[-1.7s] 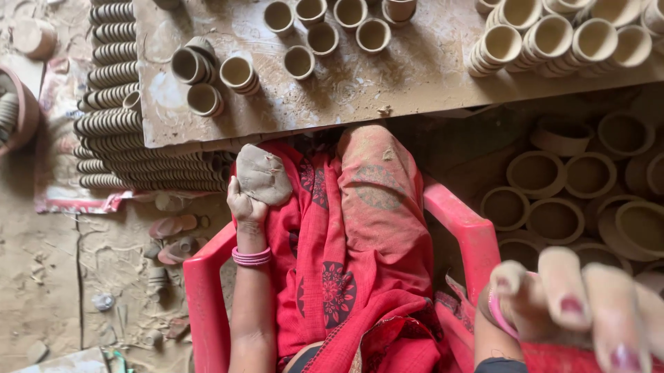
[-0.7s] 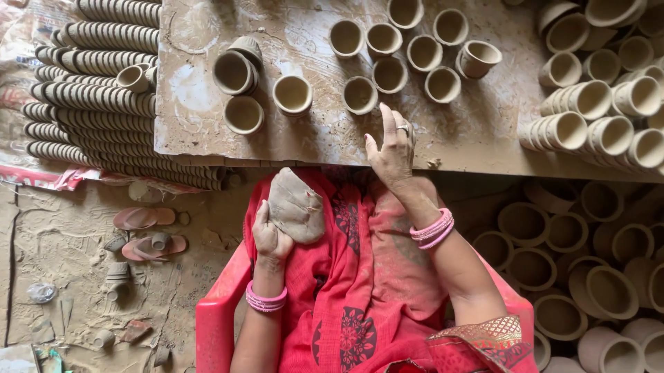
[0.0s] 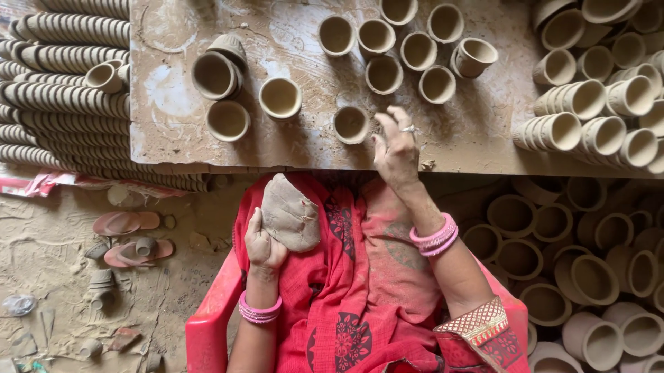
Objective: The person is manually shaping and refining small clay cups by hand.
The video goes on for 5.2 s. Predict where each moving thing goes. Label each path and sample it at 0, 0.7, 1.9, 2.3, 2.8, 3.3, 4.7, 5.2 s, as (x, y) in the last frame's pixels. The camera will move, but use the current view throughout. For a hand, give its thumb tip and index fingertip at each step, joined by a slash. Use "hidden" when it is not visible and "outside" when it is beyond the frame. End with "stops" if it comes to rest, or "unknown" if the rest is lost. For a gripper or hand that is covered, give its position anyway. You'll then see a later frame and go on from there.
flat grey smoothing pad: (289, 213) (291, 212) (353, 263) (449, 261) (469, 247) (452, 280) (436, 284) (446, 336)
small ribbed clay cup: (384, 75) (420, 130) (448, 249) (445, 252) (442, 257) hidden hidden hidden
left hand: (256, 207)/(279, 191) (257, 206)/(281, 187) (330, 280)/(347, 230) (450, 308)/(487, 288) (459, 297)/(493, 273) (400, 296)/(420, 294) (447, 272)/(458, 244) (473, 339)/(493, 325)
right hand: (377, 136)/(378, 116) (444, 136)/(427, 134) (475, 229)/(432, 231) (475, 228)/(431, 228) (461, 225)/(438, 247) (428, 231)/(399, 239) (428, 238)/(415, 238) (407, 252)/(397, 238)

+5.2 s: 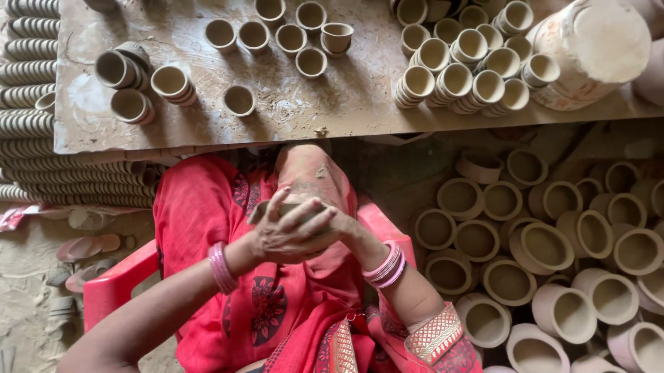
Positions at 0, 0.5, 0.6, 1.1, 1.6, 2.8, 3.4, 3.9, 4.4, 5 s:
flat grey smoothing pad: (290, 210) (292, 219) (288, 220) (314, 200) (301, 206) (300, 217) (282, 187) (293, 203) (307, 211) (277, 211)
small ribbed clay cup: hidden (296, 206) (295, 199) hidden hidden hidden (332, 189) (300, 201) (296, 204) (291, 210)
left hand: (321, 218)/(324, 195) (284, 177)/(300, 165) (285, 171)/(300, 163) (299, 194)/(298, 166) (310, 189)/(311, 161) (308, 181)/(318, 160) (284, 177)/(285, 152) (294, 195)/(302, 174) (326, 221)/(330, 200) (279, 170)/(292, 155)
right hand: (301, 193)/(298, 189) (300, 192)/(308, 193) (299, 193)/(302, 191) (309, 206)/(312, 191) (300, 194)/(297, 184) (302, 195)/(306, 196) (306, 205)/(316, 183) (292, 196)/(294, 194) (286, 202)/(285, 202) (286, 204)/(292, 200)

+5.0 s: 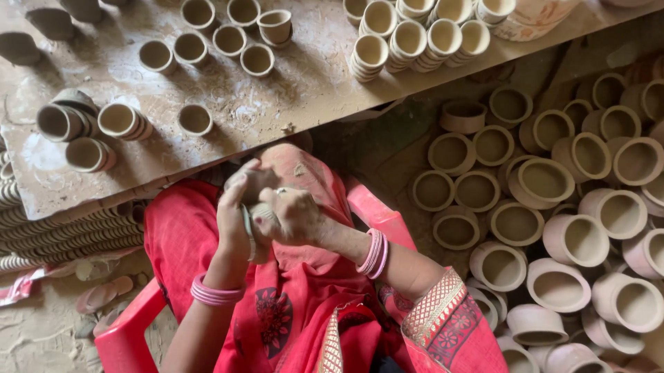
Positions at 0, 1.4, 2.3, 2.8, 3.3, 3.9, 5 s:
flat grey smoothing pad: (252, 223) (254, 218) (254, 216) (248, 212) (307, 189) (284, 211) (286, 201)
small ribbed clay cup: (266, 219) (265, 222) (280, 196) (285, 195) (326, 179) (287, 197) (296, 186)
left hand: (243, 182)/(254, 163) (246, 189)/(257, 169) (288, 227)/(288, 202) (257, 221)/(253, 195) (330, 205)/(330, 191) (292, 218)/(289, 201) (304, 212)/(303, 197)
right hand: (258, 215)/(265, 208) (256, 221)/(264, 212) (278, 189)/(272, 190) (285, 184)/(277, 188) (285, 187)/(281, 189) (283, 183)/(284, 188) (300, 182)/(296, 169)

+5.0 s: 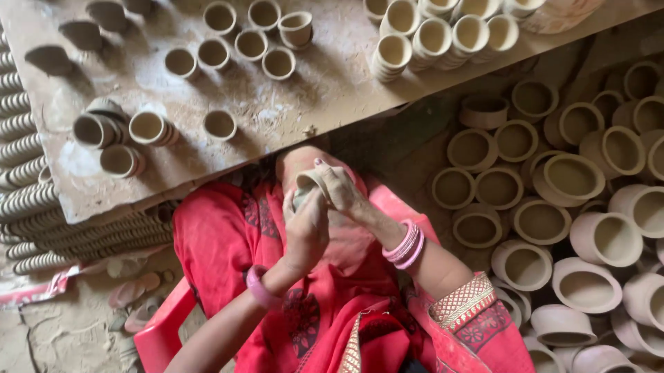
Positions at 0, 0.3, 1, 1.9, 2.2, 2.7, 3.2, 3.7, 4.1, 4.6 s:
flat grey smoothing pad: (303, 202) (314, 216) (335, 204) (306, 206) (281, 208) (278, 217) (319, 226) (301, 223) (325, 225) (307, 230)
small ribbed clay cup: (312, 186) (325, 198) (337, 183) (327, 191) (340, 181) (322, 202) (324, 204) (314, 203) (327, 200) (311, 196)
left hand: (321, 213)/(320, 198) (327, 221)/(330, 205) (342, 216)/(343, 191) (335, 220)/(340, 200) (289, 210)/(290, 178) (304, 227)/(305, 204) (330, 233)/(329, 209) (315, 225)/(316, 210) (339, 235)/(333, 212) (323, 224)/(320, 200)
right hand: (316, 183)/(312, 170) (315, 178)/(309, 174) (326, 155)/(317, 166) (322, 172)/(317, 185) (313, 185)/(328, 166) (312, 195)/(311, 186) (323, 178)/(309, 182) (313, 189)/(306, 193) stops

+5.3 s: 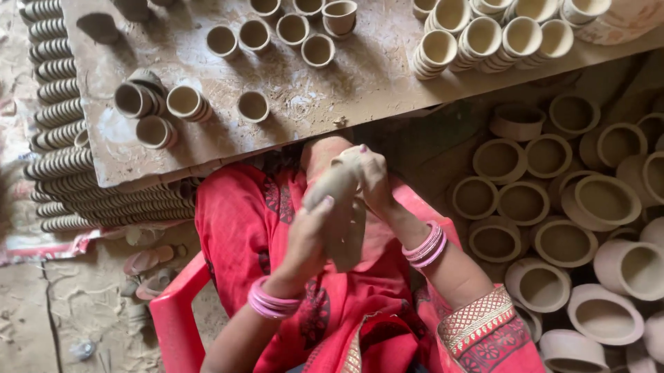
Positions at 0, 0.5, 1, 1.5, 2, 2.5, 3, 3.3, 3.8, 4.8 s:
flat grey smoothing pad: (340, 210) (320, 190) (302, 205) (307, 209) (307, 214) (293, 208) (269, 205) (305, 178) (293, 183) (281, 188)
small ribbed clay cup: (348, 166) (328, 189) (312, 208) (308, 209) (303, 211) (297, 213) (329, 166) (316, 186) (341, 163) (355, 176)
left hand: (329, 215)/(316, 185) (331, 220)/(338, 195) (288, 193)/(283, 166) (318, 231)/(316, 205) (302, 206)/(290, 178) (285, 177)/(302, 169) (247, 187)/(255, 171) (285, 173)/(286, 151) (283, 178)/(282, 154) (277, 188)/(284, 175)
right hand: (334, 173)/(336, 169) (322, 189)/(329, 170) (305, 208)/(301, 201) (306, 219)/(300, 213) (302, 215)/(302, 208) (290, 225)/(293, 216) (337, 161)/(330, 151) (323, 191)/(309, 176) (325, 186)/(310, 184) (367, 147)/(334, 168)

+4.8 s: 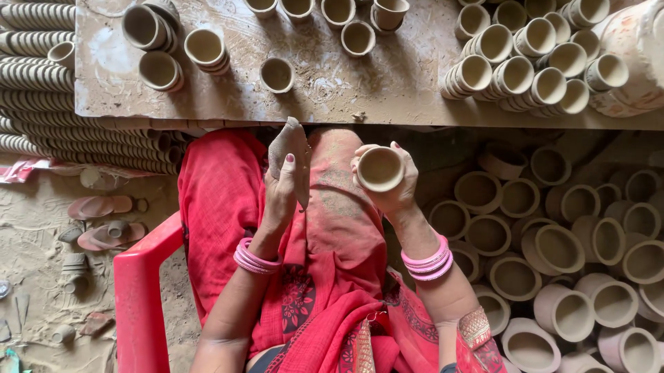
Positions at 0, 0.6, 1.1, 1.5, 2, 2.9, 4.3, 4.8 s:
flat grey smoothing pad: (292, 157) (296, 153) (308, 168) (321, 180) (307, 154) (291, 167) (315, 181) (317, 184)
small ribbed clay cup: (380, 169) (373, 169) (350, 154) (342, 159) (323, 177) (330, 184) (345, 163) (344, 166)
left hand: (290, 157)/(297, 144) (305, 161)/(296, 127) (304, 162)/(309, 140) (303, 162)/(321, 142) (291, 157)/(313, 136) (274, 150)/(281, 125) (299, 171)/(309, 144) (302, 172)/(315, 142)
right hand: (400, 143)/(360, 154) (391, 141)/(354, 158) (373, 148)/(356, 140) (337, 177)/(355, 132) (322, 188)/(336, 154) (325, 208)/(330, 160) (371, 158)/(350, 151) (359, 169)/(341, 152)

